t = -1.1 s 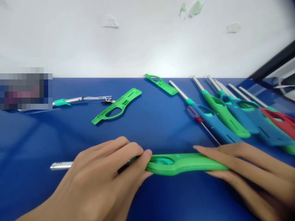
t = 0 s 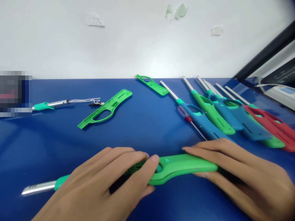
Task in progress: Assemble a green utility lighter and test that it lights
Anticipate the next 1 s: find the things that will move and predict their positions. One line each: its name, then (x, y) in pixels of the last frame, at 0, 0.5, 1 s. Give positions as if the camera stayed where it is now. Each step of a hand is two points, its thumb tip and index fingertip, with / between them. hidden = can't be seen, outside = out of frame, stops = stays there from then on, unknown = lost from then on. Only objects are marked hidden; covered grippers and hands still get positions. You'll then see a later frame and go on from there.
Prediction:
left hand: (146, 173)/(163, 159) (124, 181)/(153, 170) (130, 186)/(153, 175)

